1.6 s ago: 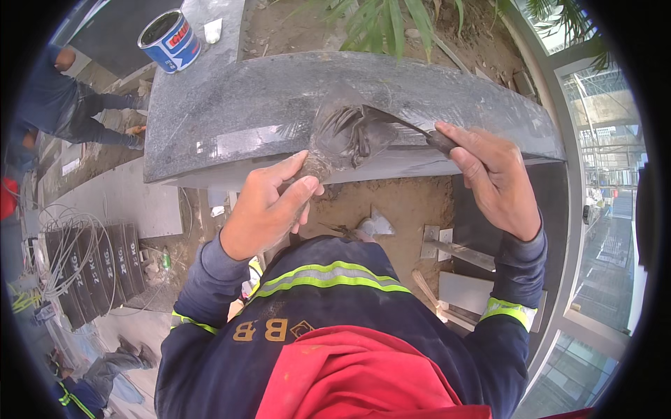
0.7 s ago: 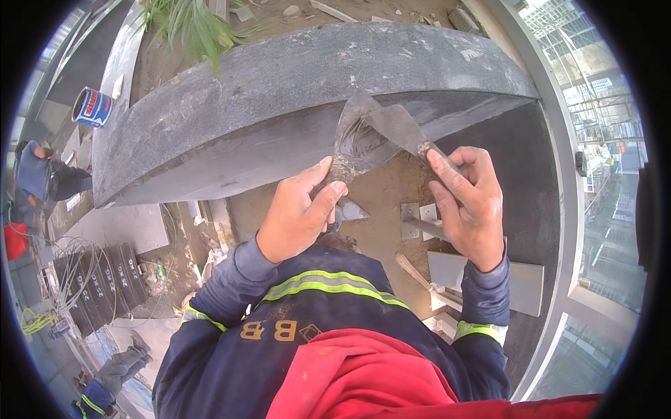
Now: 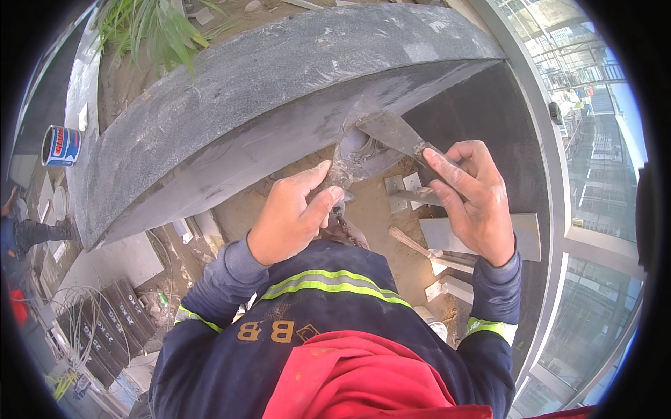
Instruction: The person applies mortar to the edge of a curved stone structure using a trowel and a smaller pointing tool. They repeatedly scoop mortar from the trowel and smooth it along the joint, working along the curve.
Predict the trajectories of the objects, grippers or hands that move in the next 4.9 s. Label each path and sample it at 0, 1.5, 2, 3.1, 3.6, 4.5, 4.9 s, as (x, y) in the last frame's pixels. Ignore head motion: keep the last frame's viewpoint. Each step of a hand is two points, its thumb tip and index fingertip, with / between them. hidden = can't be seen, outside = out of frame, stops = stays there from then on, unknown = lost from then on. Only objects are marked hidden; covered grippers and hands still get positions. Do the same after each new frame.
wide putty knife loaded with mortar: (344, 168) (476, 132) (495, 124) (491, 125) (467, 124) (471, 129) (470, 131)
narrow putty knife: (413, 146) (512, 134) (526, 114) (516, 137) (499, 130) (500, 135) (503, 141)
left hand: (331, 193)/(323, 164) (480, 142)/(464, 127) (492, 121)/(484, 127) (488, 139)/(481, 121) (468, 137)/(451, 122) (473, 138)/(457, 122) (473, 139)/(458, 128)
right hand: (443, 186)/(430, 152) (525, 157)/(525, 136) (534, 135)/(530, 114) (526, 153)/(511, 138) (512, 157)/(515, 135) (516, 159)/(514, 136) (516, 161)/(513, 137)

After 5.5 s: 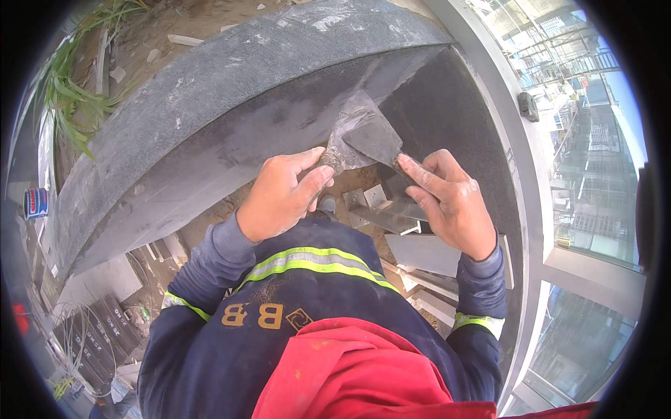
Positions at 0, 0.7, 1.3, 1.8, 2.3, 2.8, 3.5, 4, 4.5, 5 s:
wide putty knife loaded with mortar: (337, 155) (340, 160) (365, 149) (347, 99) (355, 133) (327, 143) (336, 139) (336, 145) (349, 153) (336, 139)
narrow putty knife: (392, 158) (393, 161) (441, 138) (381, 159) (416, 139) (382, 133) (396, 138) (402, 146) (426, 132) (417, 147)
left hand: (327, 173)/(328, 157) (328, 174)/(329, 160) (343, 149)/(354, 147) (346, 131)/(344, 108) (339, 163)/(336, 136) (316, 166)/(309, 149) (320, 158)/(316, 142) (324, 158)/(324, 141) (327, 156)/(338, 159) (322, 151)/(328, 141)
right hand: (424, 191)/(413, 155) (426, 191)/(412, 160) (455, 165)/(450, 135) (410, 187)/(380, 159) (423, 177)/(430, 140) (409, 181)/(399, 147) (413, 177)/(404, 140) (414, 189)/(405, 154) (441, 158)/(434, 126) (438, 171)/(433, 146)

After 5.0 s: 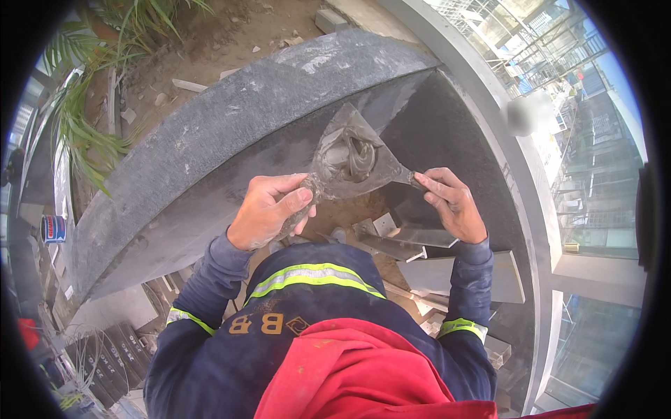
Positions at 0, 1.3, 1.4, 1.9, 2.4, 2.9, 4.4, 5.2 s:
wide putty knife loaded with mortar: (323, 179) (249, 154) (243, 140) (241, 96) (270, 99) (268, 103) (268, 111) (234, 134)
narrow putty knife: (405, 176) (434, 117) (440, 107) (428, 90) (429, 93) (432, 94) (423, 99) (410, 105)
left hand: (310, 192)/(318, 180) (239, 170)/(248, 162) (232, 154)/(242, 150) (237, 102)/(239, 105) (266, 103)/(268, 111) (264, 108)/(267, 118) (263, 119)/(266, 130) (232, 147)/(237, 153)
right hand: (427, 197)/(420, 172) (438, 130)/(432, 121) (441, 117)/(438, 111) (428, 98)/(431, 95) (429, 100)/(432, 95) (434, 103)/(433, 98) (423, 108)/(425, 101) (409, 115)/(416, 106)

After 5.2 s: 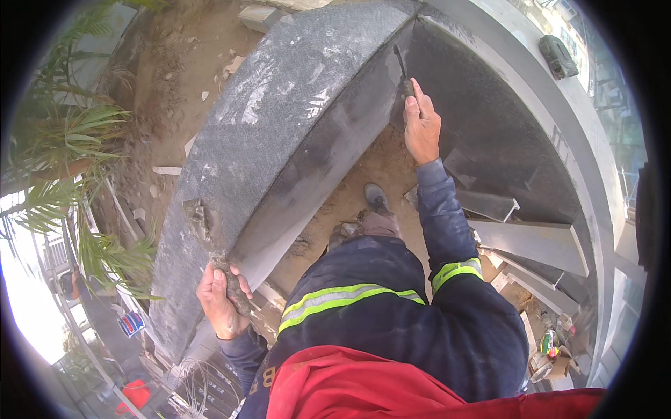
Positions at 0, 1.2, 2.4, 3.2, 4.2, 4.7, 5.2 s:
wide putty knife loaded with mortar: (213, 249) (217, 258) (220, 256) (235, 247) stops
narrow putty knife: (405, 81) (382, 85) (389, 83) (438, 82) (407, 45) (402, 64) (415, 46)
left hand: (216, 269)/(226, 261) (217, 278)/(228, 268) (220, 278)/(232, 268) (233, 266)/(242, 254) (231, 267)/(239, 256) (234, 266)/(242, 253) (234, 271)/(243, 259)
right hand: (408, 96)/(413, 78) (377, 105)/(388, 86) (384, 107)/(394, 87) (438, 101)/(443, 82) (405, 54)/(414, 43) (395, 75)/(407, 65) (417, 60)/(421, 48)

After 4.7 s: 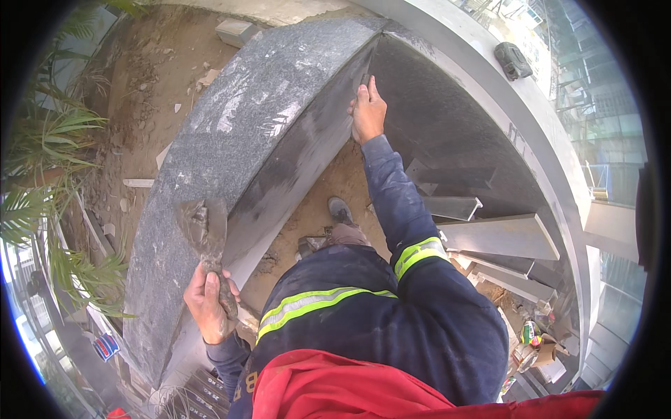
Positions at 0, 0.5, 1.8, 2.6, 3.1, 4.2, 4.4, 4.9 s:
wide putty knife loaded with mortar: (211, 253) (211, 258) (208, 266) (203, 275) (210, 258) (170, 267) (173, 287) (173, 292)
narrow putty knife: (366, 78) (378, 61) (369, 69) (360, 81) (341, 132) (331, 137) (374, 102) (351, 98)
left hand: (210, 274)/(217, 261) (211, 278)/(218, 267) (210, 285)/(215, 271) (207, 294)/(213, 282) (210, 277)/(219, 268) (181, 282)/(172, 263) (179, 301)/(178, 285) (178, 307)/(180, 294)
right hand: (359, 88)/(370, 79) (380, 74)/(384, 63) (369, 84)/(373, 71) (361, 94)/(366, 78) (351, 146)/(349, 124) (350, 156)/(337, 133) (384, 116)/(374, 101) (354, 113)/(356, 97)

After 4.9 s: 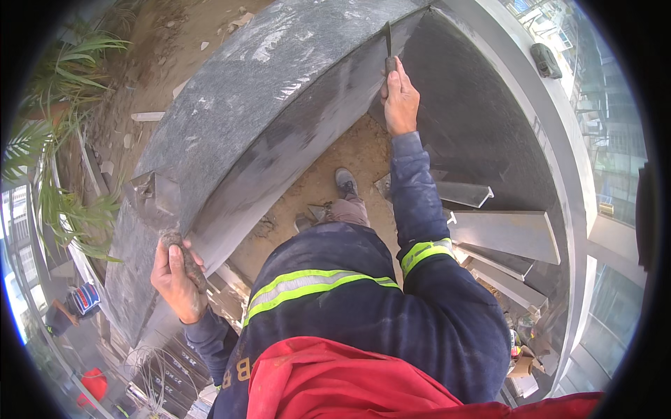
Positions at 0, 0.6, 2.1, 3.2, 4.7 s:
wide putty knife loaded with mortar: (168, 228) (169, 223) (169, 227) (180, 199) (178, 219)
narrow putty knife: (390, 59) (380, 79) (386, 68) (393, 54) (333, 106)
left hand: (170, 245)/(175, 233) (172, 242)/(175, 225) (173, 244)/(177, 230) (181, 216)/(186, 204) (179, 235)/(183, 221)
right hand: (392, 72)/(394, 60) (387, 93)/(385, 79) (385, 81)/(389, 70) (395, 67)/(396, 56) (333, 127)/(339, 108)

